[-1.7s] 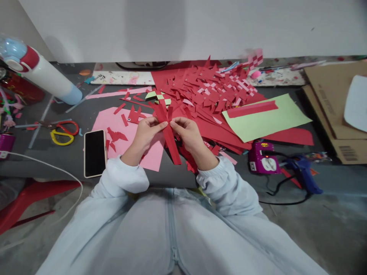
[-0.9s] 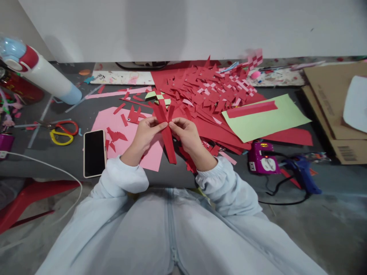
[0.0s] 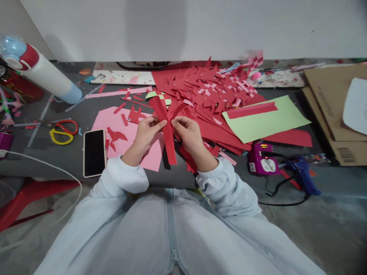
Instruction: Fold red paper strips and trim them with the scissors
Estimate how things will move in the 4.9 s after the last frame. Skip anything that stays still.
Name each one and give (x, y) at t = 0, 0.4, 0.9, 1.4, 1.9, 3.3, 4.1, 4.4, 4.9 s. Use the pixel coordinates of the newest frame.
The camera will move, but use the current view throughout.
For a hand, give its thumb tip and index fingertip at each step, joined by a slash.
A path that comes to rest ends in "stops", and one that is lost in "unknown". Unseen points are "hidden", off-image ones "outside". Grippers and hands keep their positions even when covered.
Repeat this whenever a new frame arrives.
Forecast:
red paper strips: (168, 130) (168, 127) (167, 126) (167, 121) (167, 123) (171, 124) (168, 122) stops

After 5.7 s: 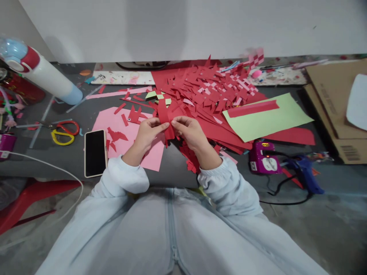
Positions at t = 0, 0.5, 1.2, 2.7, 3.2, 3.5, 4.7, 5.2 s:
left hand: (172, 124)/(166, 126) (170, 122)/(165, 125) (170, 122)/(164, 124) (171, 123)/(166, 126) (172, 124)/(164, 128) (171, 123)/(165, 127) (164, 116)/(160, 124) (175, 135)/(171, 142)
right hand: (171, 121)/(172, 124) (172, 120)/(173, 123) (170, 124)/(172, 126) (170, 123)/(173, 124) (171, 122)/(172, 125) (171, 121)/(173, 124) (179, 119)/(185, 116) (179, 113)/(178, 125)

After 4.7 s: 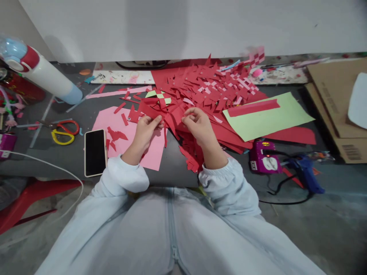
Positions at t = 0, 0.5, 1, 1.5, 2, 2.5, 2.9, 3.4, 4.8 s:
red paper strips: (167, 117) (170, 122) (171, 126) (169, 131) (167, 123) (168, 119) (170, 119) (169, 120) (169, 122)
left hand: (163, 115)/(160, 123) (175, 135)/(170, 141) (173, 121)/(168, 130) (170, 122)/(163, 128) (163, 115)/(157, 118) (166, 116)/(159, 118) (171, 122)/(165, 122) (170, 122)/(165, 119) (171, 124)/(166, 123)
right hand: (179, 119)/(185, 116) (179, 113)/(178, 124) (170, 128)/(174, 129) (169, 126)/(172, 130) (174, 124)/(176, 123) (173, 122)/(172, 117) (172, 123)/(171, 115) (171, 124)/(170, 117) (170, 126)/(169, 128)

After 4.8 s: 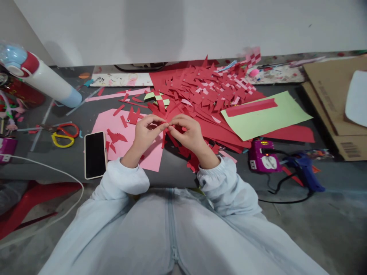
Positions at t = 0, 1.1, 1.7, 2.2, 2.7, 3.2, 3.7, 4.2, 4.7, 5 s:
red paper strips: (168, 124) (168, 122) (168, 125) (166, 125) (163, 121) (166, 124) (160, 120) (151, 116) stops
left hand: (170, 125)/(165, 124) (170, 127)/(162, 114) (170, 128)/(166, 127) (166, 122)/(160, 125) (150, 110)/(147, 116) (168, 123)/(161, 125) (151, 111)/(145, 117) (128, 101)/(126, 114) (154, 113)/(152, 111) (163, 120)/(158, 121)
right hand: (168, 127)/(168, 129) (169, 127)/(168, 120) (168, 129)/(167, 130) (169, 127)/(168, 133) (171, 125)/(171, 132) (168, 127)/(168, 131) (170, 125)/(171, 131) (173, 124)/(174, 130) (175, 120)/(172, 120) (172, 122)/(171, 119)

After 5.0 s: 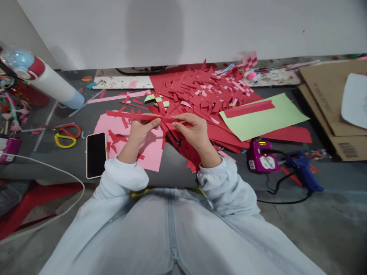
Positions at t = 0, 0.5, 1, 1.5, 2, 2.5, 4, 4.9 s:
red paper strips: (150, 118) (149, 116) (147, 116) (159, 135) (167, 134) (167, 140) (173, 127) (167, 113)
left hand: (163, 120)/(157, 122) (162, 119)/(158, 121) (165, 121)/(160, 124) (167, 130)/(169, 125) (169, 126)/(168, 130) (176, 131)/(169, 137) (178, 136)/(176, 140) (144, 110)/(143, 112)
right hand: (172, 123)/(171, 120) (173, 122)/(172, 126) (168, 127)/(169, 123) (175, 118)/(171, 127) (172, 122)/(174, 126) (170, 123)/(173, 128) (184, 110)/(190, 122) (202, 99)/(195, 112)

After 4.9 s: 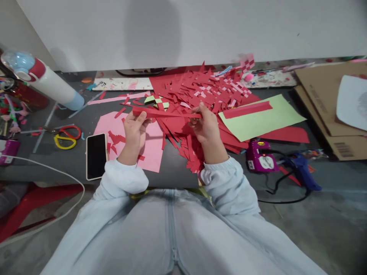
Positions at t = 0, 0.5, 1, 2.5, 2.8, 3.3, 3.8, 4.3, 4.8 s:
red paper strips: (167, 115) (167, 139) (171, 142) (170, 141) (171, 141) (172, 142) (171, 140) stops
left hand: (145, 111)/(144, 113) (171, 130)/(162, 134) (170, 129)/(166, 130) (169, 124)/(165, 127) (171, 127)/(166, 129) (169, 124)/(165, 125) (170, 125)/(166, 128) stops
right hand: (201, 101)/(195, 113) (174, 124)/(171, 125) (170, 129)/(173, 129) (168, 127)/(170, 126) stops

